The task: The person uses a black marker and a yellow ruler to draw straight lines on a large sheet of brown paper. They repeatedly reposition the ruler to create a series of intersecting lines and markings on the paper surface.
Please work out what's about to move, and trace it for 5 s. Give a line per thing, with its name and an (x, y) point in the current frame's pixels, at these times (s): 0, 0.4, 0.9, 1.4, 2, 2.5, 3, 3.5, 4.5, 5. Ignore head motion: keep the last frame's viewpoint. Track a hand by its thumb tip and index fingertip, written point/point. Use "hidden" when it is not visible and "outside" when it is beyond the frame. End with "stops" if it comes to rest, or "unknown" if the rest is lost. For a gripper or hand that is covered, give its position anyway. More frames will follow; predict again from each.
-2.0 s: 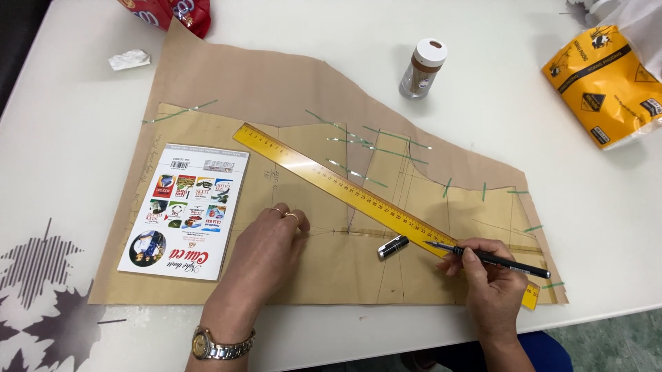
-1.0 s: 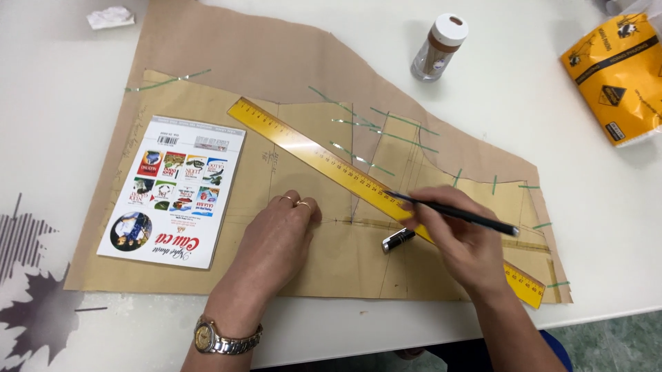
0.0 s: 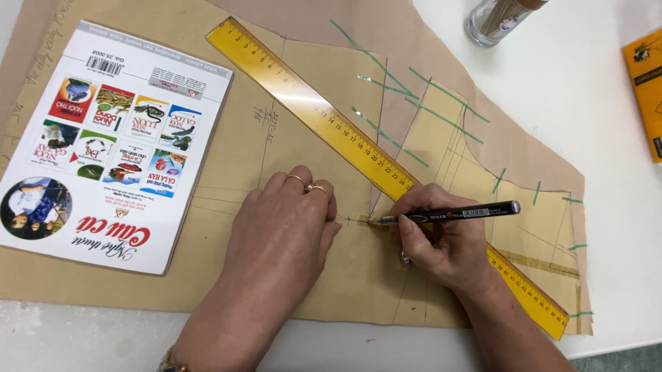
black marker pen: (445, 215) (445, 217) (445, 216) (424, 213) (420, 211) (421, 212) (422, 209) (425, 208) (444, 209) (445, 209)
right hand: (400, 218)/(395, 216) (397, 218)/(395, 216) (397, 219)/(394, 218) (375, 216)/(373, 214) (372, 215)/(370, 215) (371, 216)/(369, 214) (371, 214)/(370, 212) (374, 214)/(372, 214) (394, 214)/(393, 216) (395, 213)/(391, 215)

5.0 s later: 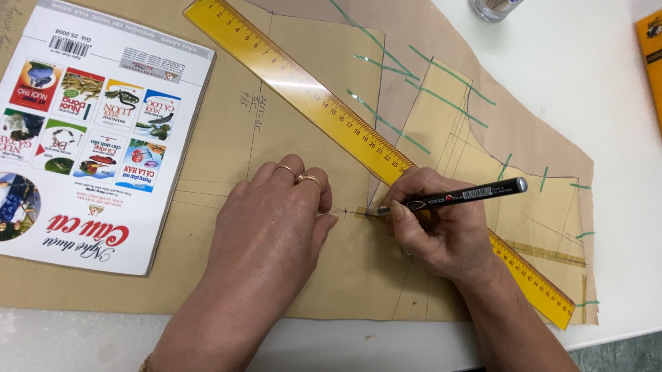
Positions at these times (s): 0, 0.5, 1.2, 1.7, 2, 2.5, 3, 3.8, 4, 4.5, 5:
black marker pen: (448, 199) (446, 199) (471, 188) (472, 181) (373, 184) (361, 181) (357, 185) (359, 168) stops
left hand: (332, 219)/(320, 207) (330, 219)/(320, 209) (329, 217)/(321, 209) (226, 179)/(230, 177) (219, 185)/(223, 176) (263, 211)/(260, 191) stops
right hand: (394, 204)/(390, 207) (391, 204)/(389, 206) (410, 190)/(407, 196) (407, 181)/(414, 174) (316, 189)/(313, 176) (310, 182)/(311, 185) (303, 190)/(306, 193) (307, 173)/(308, 179) stops

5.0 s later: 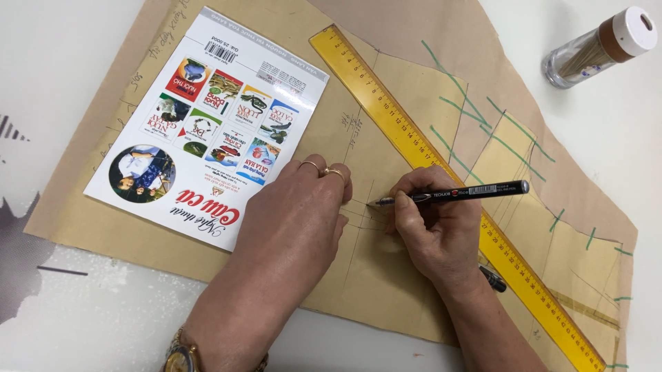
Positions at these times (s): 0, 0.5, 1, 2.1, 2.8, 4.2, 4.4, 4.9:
black marker pen: (448, 195) (465, 216) (443, 221) (440, 218) (475, 158) (401, 170) stops
left hand: (339, 221)/(343, 198) (341, 221)/(342, 200) (337, 220)/(341, 200) (338, 220)/(342, 200) (296, 219)/(332, 196) (290, 202)/(305, 186) stops
right hand: (398, 192)/(395, 197) (411, 210)/(406, 213) (389, 222)/(388, 225) (387, 221)/(384, 221) (410, 153)/(409, 145) (354, 177)/(351, 179) stops

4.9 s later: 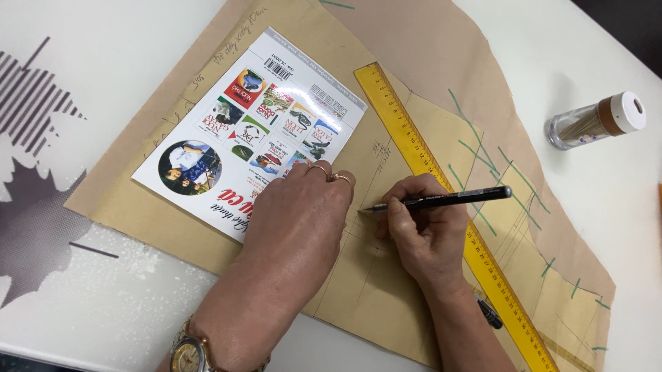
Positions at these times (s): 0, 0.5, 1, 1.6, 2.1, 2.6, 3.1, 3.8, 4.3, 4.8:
black marker pen: (435, 202) (453, 213) (409, 204) (400, 209) (387, 208) (447, 188) (149, 139) (95, 146) (94, 151) (123, 107)
left hand: (323, 218)/(338, 202) (316, 225)/(344, 208) (336, 222)/(332, 204) (306, 226)/(327, 204) (313, 229)/(327, 207) (259, 223)/(246, 168) (245, 253)/(220, 191) (241, 259)/(221, 207) (236, 263)/(219, 209) (244, 256)/(226, 206)
right hand: (392, 200)/(387, 201) (416, 186)/(408, 173) (390, 193)/(389, 171) (381, 202)/(380, 175) (371, 198)/(370, 176) (417, 170)/(400, 144) (105, 158)/(128, 167) (60, 177)/(84, 186) (58, 182)/(83, 188) (94, 135)/(112, 150)

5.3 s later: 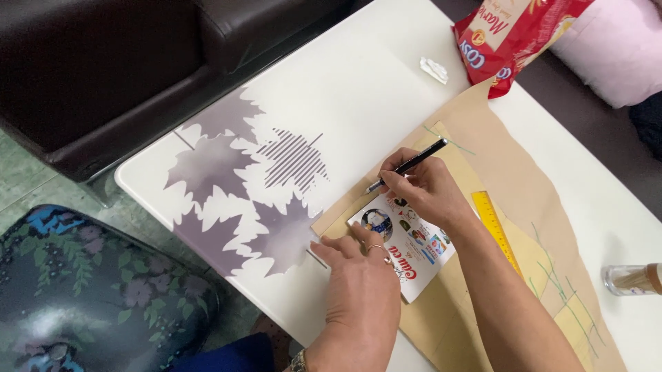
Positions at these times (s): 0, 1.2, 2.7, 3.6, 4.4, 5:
black marker pen: (407, 166) (396, 183) (397, 177) (422, 151) (428, 152) (417, 158)
left hand: (380, 277)/(368, 248) (414, 260)/(409, 227) (410, 255)/(407, 210) (403, 247)/(405, 210) (429, 223)/(421, 200) (417, 221)/(412, 202)
right hand: (384, 174)/(382, 182) (379, 190)/(377, 194) (384, 186)/(378, 190) (409, 158)/(404, 163) (417, 156)/(411, 153) (404, 165)/(396, 162)

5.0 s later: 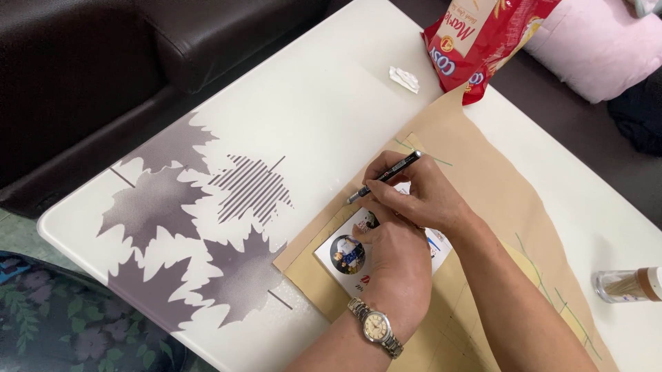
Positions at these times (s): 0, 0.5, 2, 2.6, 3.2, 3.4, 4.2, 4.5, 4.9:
black marker pen: (383, 179) (402, 159) (402, 161) (403, 159) (412, 154) (408, 156) (436, 133) (445, 134) (426, 140)
left hand: (391, 244)/(386, 221) (400, 249)/(395, 213) (403, 237)/(400, 197) (405, 232)/(402, 198) (392, 247)/(411, 212) (389, 242)/(406, 208) (411, 218)/(407, 198) (406, 215)/(404, 187) (413, 199)/(400, 200)
right hand: (369, 187)/(361, 184) (388, 167)/(383, 160) (388, 165)/(386, 169) (390, 163)/(385, 167) (397, 161)/(392, 153) (394, 161)/(387, 154) (425, 132)/(420, 136) (436, 134)/(431, 137) (415, 142)/(410, 139)

